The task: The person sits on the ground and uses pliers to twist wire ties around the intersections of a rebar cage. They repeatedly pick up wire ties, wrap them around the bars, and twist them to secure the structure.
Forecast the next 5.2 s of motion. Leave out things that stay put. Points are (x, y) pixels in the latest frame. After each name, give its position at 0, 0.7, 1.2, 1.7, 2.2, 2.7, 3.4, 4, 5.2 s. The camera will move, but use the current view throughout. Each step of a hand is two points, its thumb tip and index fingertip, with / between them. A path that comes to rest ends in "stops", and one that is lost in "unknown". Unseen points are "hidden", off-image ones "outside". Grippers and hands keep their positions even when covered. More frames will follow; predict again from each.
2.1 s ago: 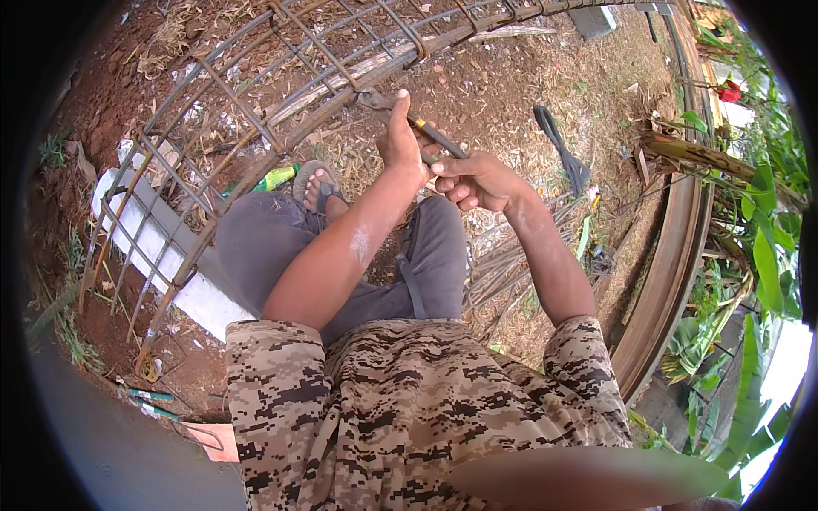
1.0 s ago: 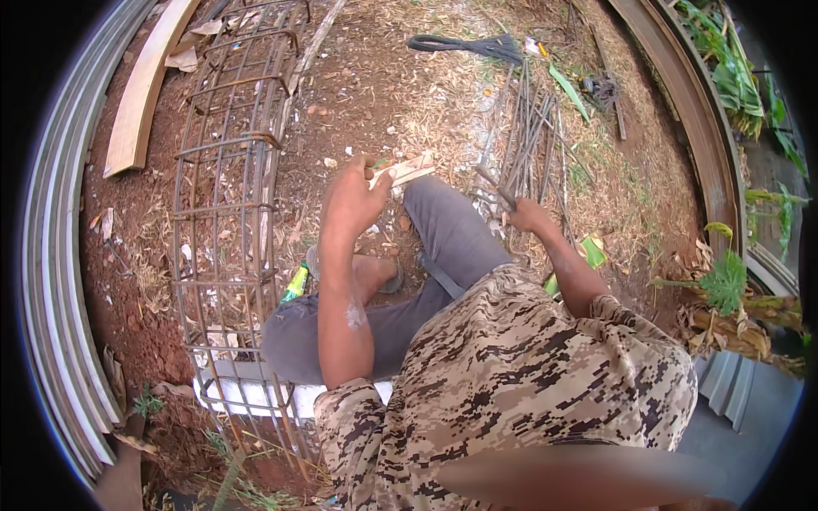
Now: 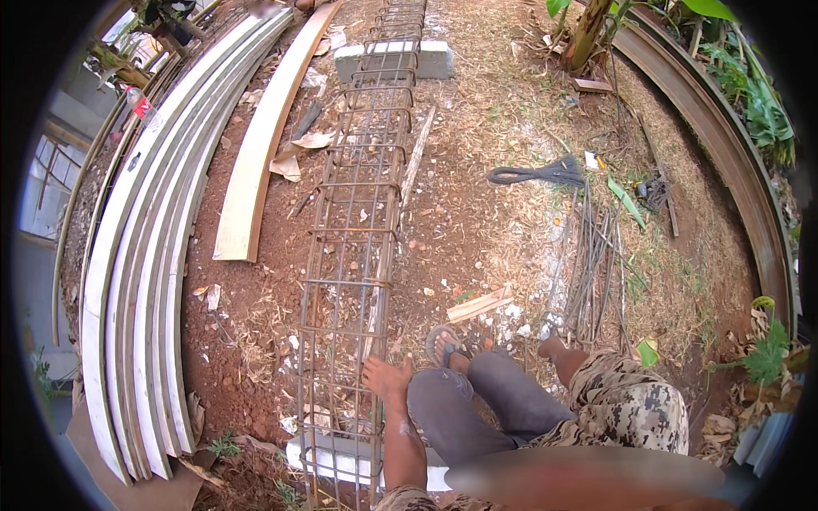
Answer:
metal pliers: (543, 342) (536, 313) (641, 221) (604, 230) (609, 216) (616, 98) (602, 42) (603, 45) (610, 62)
bundle of dark tie wire: (539, 174) (539, 174) (539, 174) (539, 174) (551, 170) (569, 76) (549, 52) (539, 56) (540, 65)
left hand: (407, 358)/(369, 358) (462, 360)/(459, 375) (377, 305)/(370, 315) (515, 197)/(511, 194) (514, 193)/(508, 194) (570, 90)/(570, 108) (555, 46)/(562, 64) (552, 36)/(556, 51) (560, 53)/(562, 65)
right hand: (539, 353)/(543, 352) (550, 342)/(554, 338) (633, 227)/(639, 232) (604, 233)/(615, 227) (609, 219)/(619, 215) (604, 89)/(600, 97) (590, 37)/(588, 48) (584, 39)/(583, 49) (587, 51)/(585, 64)

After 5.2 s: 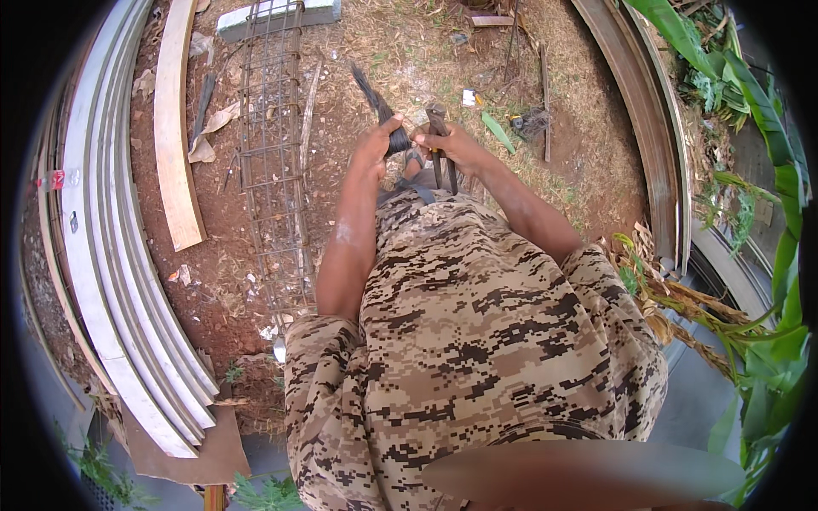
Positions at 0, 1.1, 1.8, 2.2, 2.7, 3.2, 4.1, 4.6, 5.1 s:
metal pliers: (440, 138) (439, 137) (437, 138) (441, 137) (438, 141) (442, 144) (435, 151) (448, 173) (612, 273)
bundle of dark tie wire: (385, 112) (387, 112) (387, 116) (386, 120) (386, 116) (383, 124) (385, 123) (385, 162) (382, 94)
thin strands of tie wire: hidden hidden hidden hidden hidden (413, 136) (408, 141) (419, 169) (407, 158)
left hand: (399, 115)/(401, 123) (402, 112)/(405, 121) (400, 113)/(404, 124) (402, 116)/(405, 127) (405, 119)/(405, 129) (402, 122)/(403, 132) (393, 134)/(395, 137) (390, 138)/(398, 145) (408, 109)/(394, 112)
right hand: (416, 137)/(416, 138) (413, 143)/(415, 138) (413, 144)/(416, 139) (417, 142)/(417, 137) (413, 147)/(417, 143) (419, 145)/(421, 144) (414, 149)/(414, 155) (433, 176)/(438, 178) (606, 263)/(592, 265)

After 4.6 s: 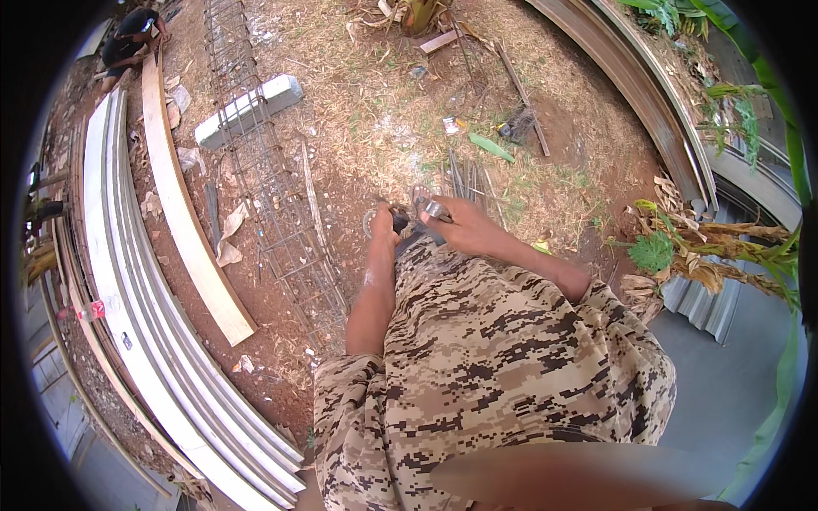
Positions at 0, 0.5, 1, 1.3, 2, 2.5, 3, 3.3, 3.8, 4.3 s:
metal pliers: (441, 215) (613, 250) (424, 229) (410, 211) (418, 201) (392, 180) (384, 187) (400, 203) (347, 293) hidden
bundle of dark tie wire: (394, 217) (368, 156) (412, 107) stops
thin strands of tie wire: (414, 220) (401, 214) (388, 208) (381, 205) (356, 193) (323, 206) (273, 243) (260, 352) (317, 342) (316, 363)
left hand: (389, 195)/(398, 199) (394, 163)/(385, 169) (345, 121)/(364, 127) (319, 145)/(339, 151) (254, 176)/(290, 180) (232, 229)/(268, 221) (221, 285)/(255, 267) (236, 375)/(262, 353) (298, 376)/(319, 353) (293, 460)/(287, 435)
right hand: (427, 222)/(435, 221) (602, 244)/(594, 250) (427, 237)/(413, 224) (412, 217)/(398, 205) (411, 198)/(399, 194) (377, 198)/(391, 195) (372, 203)/(385, 198) (391, 214)/(392, 203) (351, 293)/(323, 287) (348, 270)/(337, 276)

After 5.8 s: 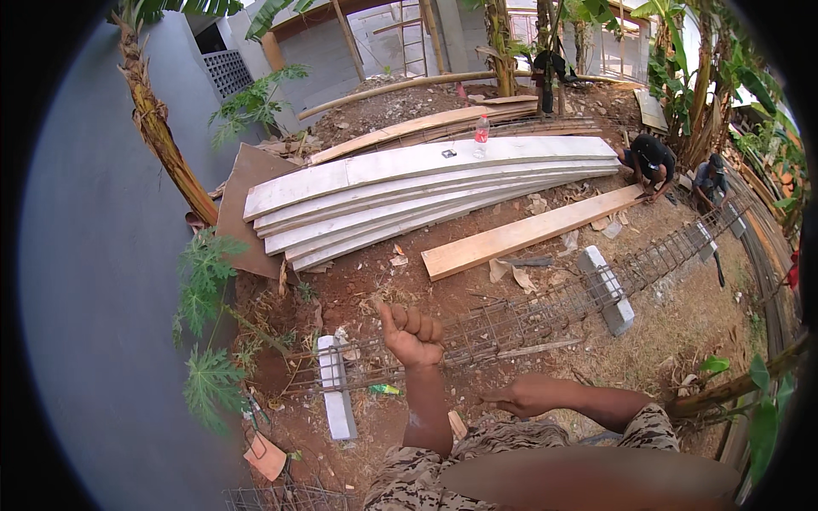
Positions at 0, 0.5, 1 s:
thin strands of tie wire: (441, 364) (457, 344) (427, 361)
left hand: (380, 307)/(404, 331) (397, 308)/(417, 330) (343, 328)/(361, 332)
right hand: (502, 383)/(490, 373) (514, 374)/(496, 361) (492, 399)/(484, 387)

